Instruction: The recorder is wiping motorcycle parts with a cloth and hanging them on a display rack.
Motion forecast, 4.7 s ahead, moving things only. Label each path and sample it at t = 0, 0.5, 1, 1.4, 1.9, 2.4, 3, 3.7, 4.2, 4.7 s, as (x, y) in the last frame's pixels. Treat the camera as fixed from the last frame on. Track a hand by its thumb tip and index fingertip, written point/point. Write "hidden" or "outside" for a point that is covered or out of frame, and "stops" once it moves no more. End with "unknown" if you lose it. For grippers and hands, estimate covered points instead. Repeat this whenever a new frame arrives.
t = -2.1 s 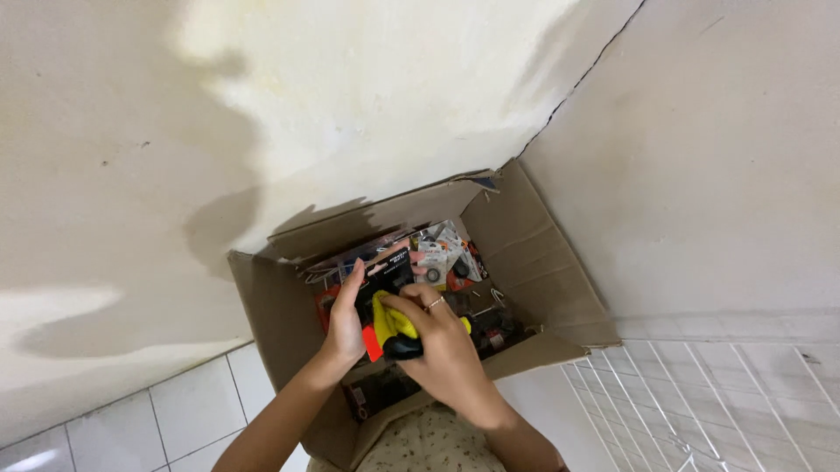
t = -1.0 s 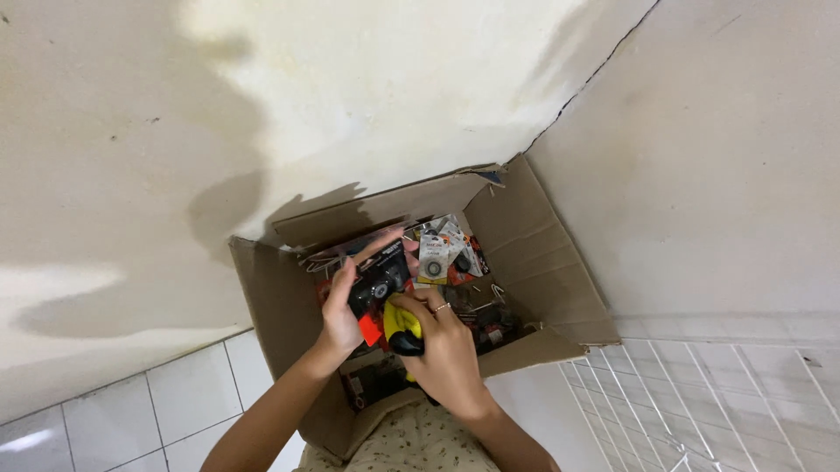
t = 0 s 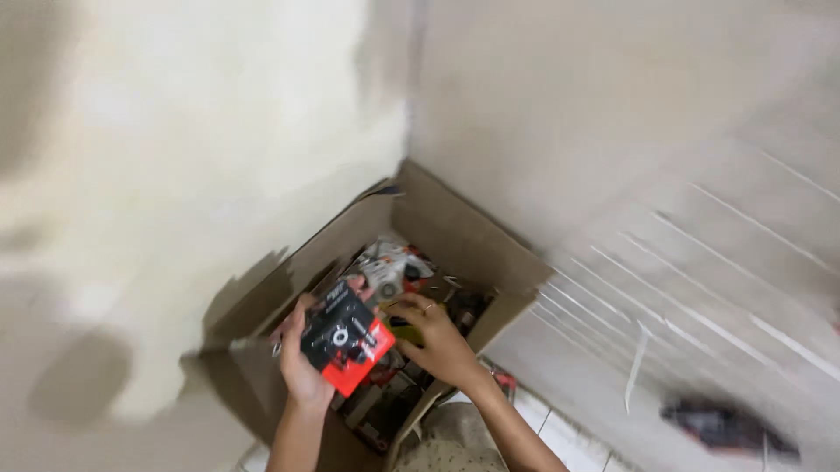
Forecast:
black and red carded part pack: (345, 337) (406, 388) outside outside outside outside outside outside outside hidden
yellow and black cloth: (406, 330) (398, 312) stops
left hand: (299, 311)/(326, 305) (397, 345)/(396, 348) (427, 453)/(425, 454) outside outside outside outside outside outside (325, 418)/(329, 410)
right hand: (397, 341)/(387, 308) (456, 417)/(446, 417) outside outside outside outside outside outside outside (423, 418)/(414, 422)

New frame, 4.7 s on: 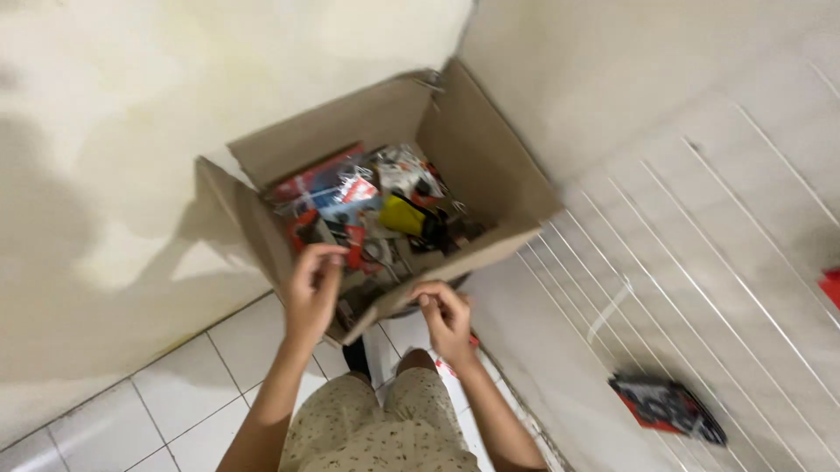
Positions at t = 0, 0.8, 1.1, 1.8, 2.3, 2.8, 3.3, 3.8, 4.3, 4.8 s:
yellow and black cloth: (409, 218) (398, 219) (379, 207) (339, 273) (361, 263) (395, 204) (362, 199) (342, 236) (342, 229) (356, 217)
white-backed pack of springs: (319, 236) (319, 236) (319, 236) (319, 236) (319, 236) (340, 227) (341, 258) (350, 272) (353, 273) (345, 278)
left hand: (337, 258)/(343, 253) (354, 274)/(352, 265) (350, 276)/(356, 262) (355, 273)/(354, 269) (355, 274)/(351, 274) (369, 236)/(324, 184) (312, 230)/(321, 228) (321, 234)/(338, 218) (330, 254)/(340, 235) (313, 251)/(342, 236)
right hand: (425, 292)/(414, 293) (395, 224)/(393, 197) (382, 208)/(369, 189) (327, 277)/(323, 272) (343, 257)/(344, 256) (366, 196)/(361, 189) (341, 190)/(336, 171) (324, 218)/(319, 195) (321, 222)/(317, 199) (329, 206)/(320, 187)

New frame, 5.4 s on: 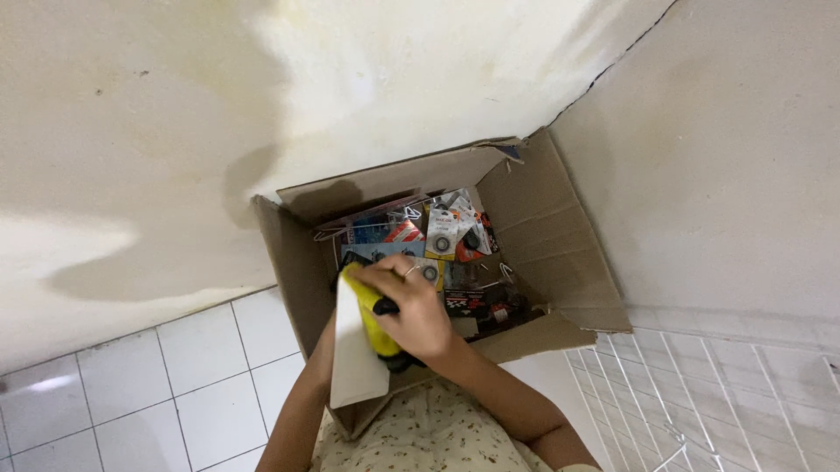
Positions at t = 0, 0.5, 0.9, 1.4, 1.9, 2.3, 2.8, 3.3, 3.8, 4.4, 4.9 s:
yellow and black cloth: (375, 316) (391, 302) (392, 300) (374, 380) (378, 373) (377, 350) (352, 358) (368, 329) (362, 327) (375, 315) (373, 296)
white-backed pack of springs: (356, 344) (359, 353) (349, 336) (342, 318) (340, 315) (316, 308) (329, 298) (334, 315) (349, 320) (345, 322) (365, 333)
left hand: (355, 303)/(378, 298) (369, 317)/(379, 310) (354, 304)/(373, 301) (327, 289)/(355, 283) (315, 296)/(330, 277) (331, 302)/(321, 272) (322, 312)/(316, 293) (296, 308)/(331, 268) (331, 299)/(366, 290) (301, 324)/(336, 287) (334, 300)/(369, 289)
right hand: (370, 314)/(347, 281) (377, 319)/(358, 280) (370, 309)/(356, 279) (343, 389)/(336, 386) (350, 377)/(344, 373) (350, 357)/(346, 334) (329, 339)/(329, 318) (349, 312)/(345, 296) (344, 297)/(340, 282) (360, 291)/(365, 274) (356, 279)/(363, 259)

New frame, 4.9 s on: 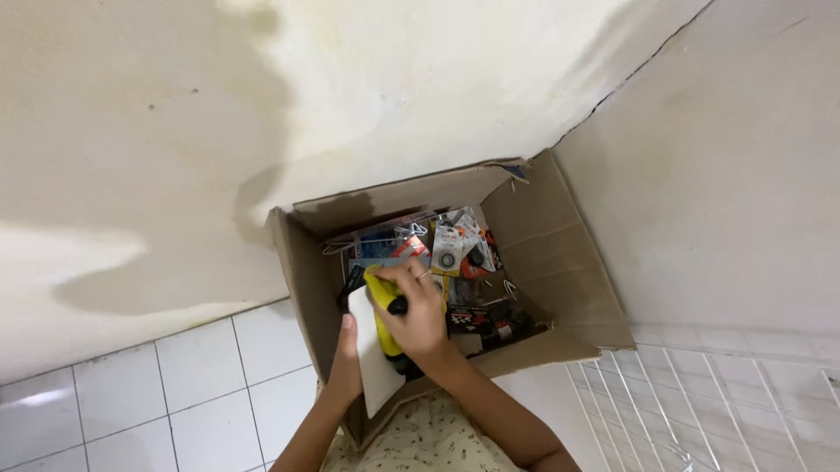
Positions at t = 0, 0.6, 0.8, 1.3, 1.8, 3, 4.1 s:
yellow and black cloth: (387, 311) (441, 319) (448, 313) (436, 310) (411, 342) (411, 307) (419, 280)
white-backed pack of springs: (371, 349) (329, 311) (336, 295) (339, 295) (338, 292) (363, 305) (379, 311)
left hand: (346, 314)/(379, 305) (267, 334)/(296, 270) (281, 315)/(319, 278) (287, 312)/(331, 283) (285, 309)/(324, 279) (325, 316)/(367, 294) (348, 316)/(379, 303)
right hand: (371, 294)/(379, 274) (426, 326)/(434, 283) (437, 313)/(442, 283) (412, 319)/(404, 292) (392, 354)/(384, 328) (385, 319)/(385, 296) (390, 290)/(387, 263)

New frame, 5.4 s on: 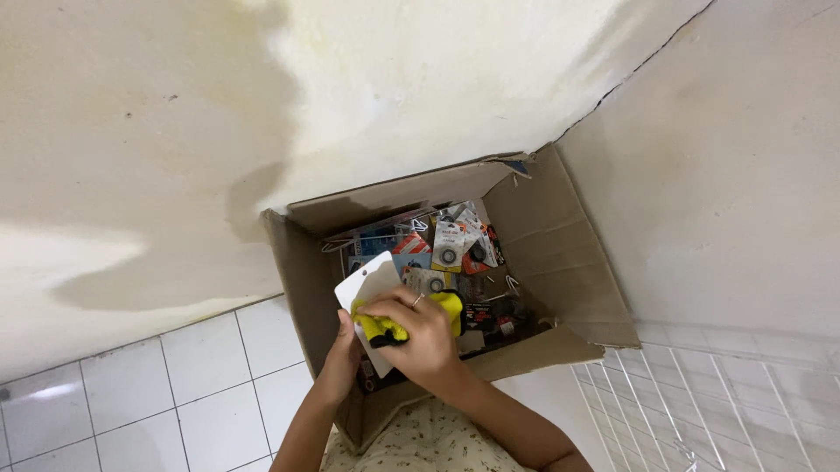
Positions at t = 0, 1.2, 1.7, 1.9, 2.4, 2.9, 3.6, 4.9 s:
yellow and black cloth: (396, 324) (396, 314) (413, 307) (394, 346) (409, 340) (400, 339) (436, 323) (442, 294)
white-backed pack of springs: (375, 308) (365, 299) (357, 299) (359, 296) (354, 295) (353, 295) (353, 305) (376, 311)
left hand: (340, 313)/(381, 308) (335, 316)/(371, 291) (319, 319)/(355, 292) (316, 316)/(360, 294) (314, 318)/(351, 288) (313, 320)/(354, 293) (310, 318)/(347, 288) (336, 323)/(367, 302)
right hand: (372, 328)/(366, 305) (375, 315)/(378, 293) (386, 316)/(385, 293) (377, 353)/(375, 327) (384, 352)/(381, 331) (380, 350)/(372, 326) (417, 330)/(417, 312) (417, 302)/(410, 277)

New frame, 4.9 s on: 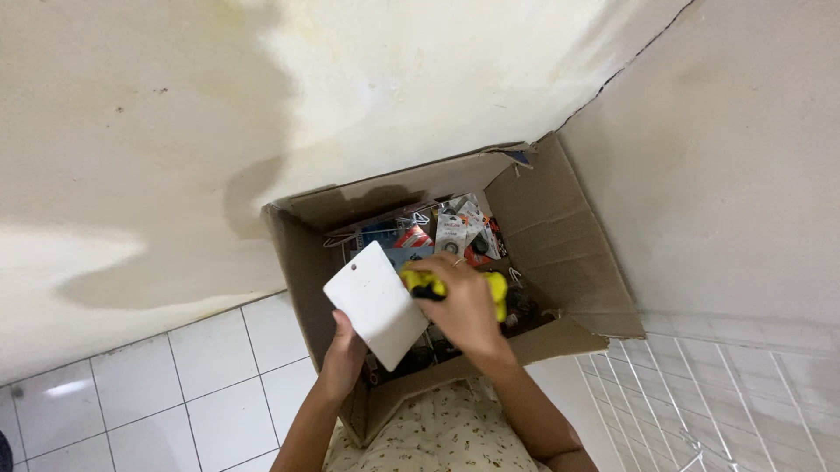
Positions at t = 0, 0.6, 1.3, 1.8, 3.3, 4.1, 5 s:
yellow and black cloth: (442, 286) (422, 283) (428, 324) (403, 361) (373, 324) (405, 312) (394, 313)
white-backed pack of springs: (377, 304) (389, 311) (346, 299) (328, 308) (345, 297) (350, 310) (363, 308)
left hand: (337, 316)/(369, 295) (364, 321)/(386, 303) (302, 316)/(319, 282) (294, 305)/(316, 256) (309, 310)/(357, 281) (300, 309)/(345, 279) (321, 295)/(357, 272)
right hand: (418, 294)/(410, 269) (392, 286)/(397, 268) (406, 316)/(411, 297) (382, 360)/(380, 347) (349, 332)/(357, 307) (377, 317)/(383, 298) (405, 341)/(376, 296)

